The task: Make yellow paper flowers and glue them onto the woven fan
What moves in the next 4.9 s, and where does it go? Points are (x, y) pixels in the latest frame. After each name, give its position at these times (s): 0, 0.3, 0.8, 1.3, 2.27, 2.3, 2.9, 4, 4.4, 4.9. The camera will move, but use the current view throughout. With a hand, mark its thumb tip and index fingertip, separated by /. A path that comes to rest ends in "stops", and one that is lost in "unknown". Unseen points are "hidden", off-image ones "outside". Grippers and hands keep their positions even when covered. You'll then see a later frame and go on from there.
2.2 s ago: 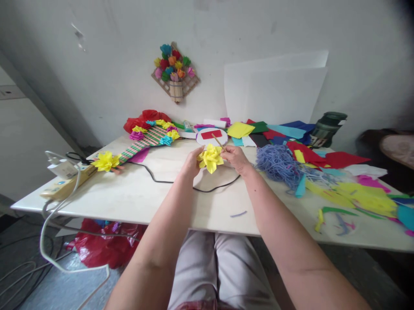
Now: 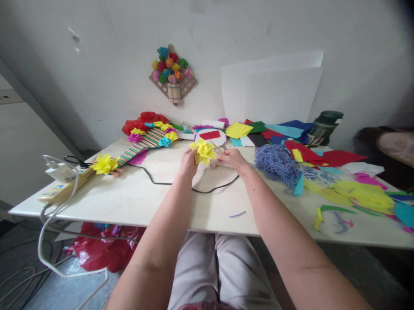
yellow paper flower: (204, 152) (207, 152) (210, 154) (214, 161) (210, 166) (210, 167) (209, 164) (210, 169) stops
thin wooden stick: (220, 151) (223, 146) (226, 143) (227, 145) (218, 149) (218, 150) (224, 156) stops
left hand: (200, 148)/(200, 148) (201, 150)/(201, 147) (200, 147)/(205, 147) (208, 153)/(210, 154) (210, 156)/(209, 158) (210, 156)/(209, 158) (210, 154)/(209, 157) (213, 158)/(213, 158) stops
right hand: (216, 155)/(218, 161) (220, 153)/(221, 156) (224, 149)/(224, 150) (222, 149)/(222, 150) (216, 148)/(214, 154) (217, 148)/(214, 153) (217, 151)/(217, 154) (215, 155)/(212, 154) stops

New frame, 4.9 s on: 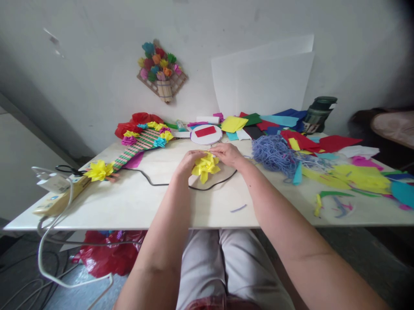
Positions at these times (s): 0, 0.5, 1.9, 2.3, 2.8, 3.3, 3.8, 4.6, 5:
right hand: (211, 153)/(206, 151) (211, 154)/(204, 152) (210, 153)/(207, 153) (210, 153)/(206, 154) (211, 154)/(207, 154) (211, 153)/(210, 159) (209, 154)/(210, 158) (211, 154)/(206, 157) (212, 154)/(206, 156)

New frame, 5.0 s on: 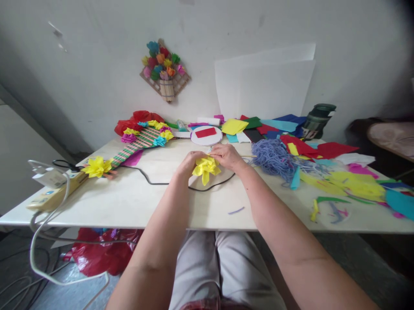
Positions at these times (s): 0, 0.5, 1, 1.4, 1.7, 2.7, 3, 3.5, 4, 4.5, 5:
yellow paper flower: (206, 169) (207, 169) (207, 169) (209, 169) (209, 169) (209, 167) (209, 167) (209, 168) (209, 169) (209, 167) (211, 162)
left hand: (206, 155)/(205, 158) (210, 155)/(207, 158) (209, 155)/(206, 159) (210, 157)/(207, 160) (211, 159)/(208, 161) (208, 158)/(206, 159) (207, 159)/(206, 160) (206, 161)/(207, 159) (207, 162)/(207, 160) (208, 151)/(209, 158) (216, 161)/(210, 151)
right hand: (212, 155)/(206, 157) (212, 155)/(208, 158) (213, 155)/(206, 157) (213, 155)/(208, 155) (213, 156)/(209, 157) (213, 154)/(209, 156) (213, 154)/(210, 155) (213, 156)/(212, 158) (212, 157)/(211, 159) (213, 153)/(212, 156) (215, 150)/(214, 153)

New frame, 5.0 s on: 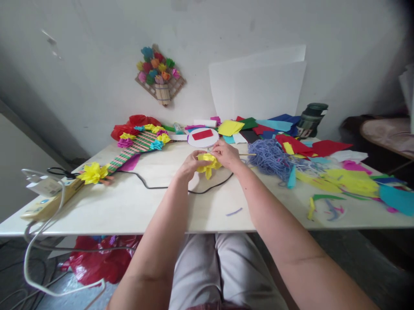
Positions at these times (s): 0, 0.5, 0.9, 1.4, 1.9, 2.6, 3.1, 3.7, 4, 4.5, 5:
left hand: (212, 163)/(206, 154) (210, 164)/(206, 152) (211, 164)/(208, 152) (210, 165)/(208, 153) (209, 162)/(207, 152) (201, 151)/(204, 152) (204, 157)/(203, 161) (204, 155)/(201, 161) (204, 156)/(202, 161) (203, 159)/(203, 160) (200, 162)/(202, 160)

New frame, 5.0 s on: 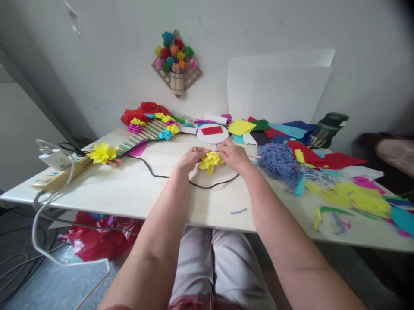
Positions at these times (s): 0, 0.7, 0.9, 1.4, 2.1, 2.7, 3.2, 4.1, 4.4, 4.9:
yellow paper flower: (211, 161) (212, 161) (211, 160) (213, 158) (213, 154) stops
left hand: (209, 156)/(211, 155) (211, 149)/(211, 150) (212, 143)/(213, 151) (215, 156)/(213, 154) (216, 152)/(209, 140) (215, 153)/(210, 143) (204, 147)/(211, 144) (207, 147)/(210, 145) (208, 146)/(208, 148) (210, 147)/(207, 148)

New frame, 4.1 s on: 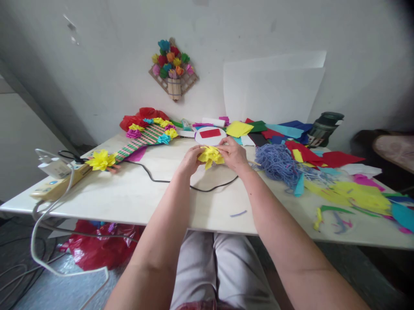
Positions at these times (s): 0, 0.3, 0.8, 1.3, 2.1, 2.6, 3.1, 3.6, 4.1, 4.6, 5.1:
yellow paper flower: (211, 156) (211, 156) (211, 155) (211, 156) (210, 162) stops
left hand: (206, 150)/(208, 148) (207, 149)/(206, 151) (208, 151)/(205, 151) (212, 152)/(208, 148) (207, 148)/(209, 152) (208, 155)/(208, 156) (211, 154)/(209, 154) (214, 154)/(211, 155) (215, 155)/(212, 156) (213, 154)/(212, 156) (215, 161)/(213, 152)
right hand: (220, 150)/(214, 150) (220, 151)/(214, 150) (220, 150)/(215, 151) (220, 151)/(215, 153) (218, 154)/(213, 158) (218, 153)/(214, 156) (220, 152)/(214, 150) (217, 155)/(215, 155) (218, 155)/(216, 159) (219, 154)/(217, 160) (218, 155)/(216, 157)

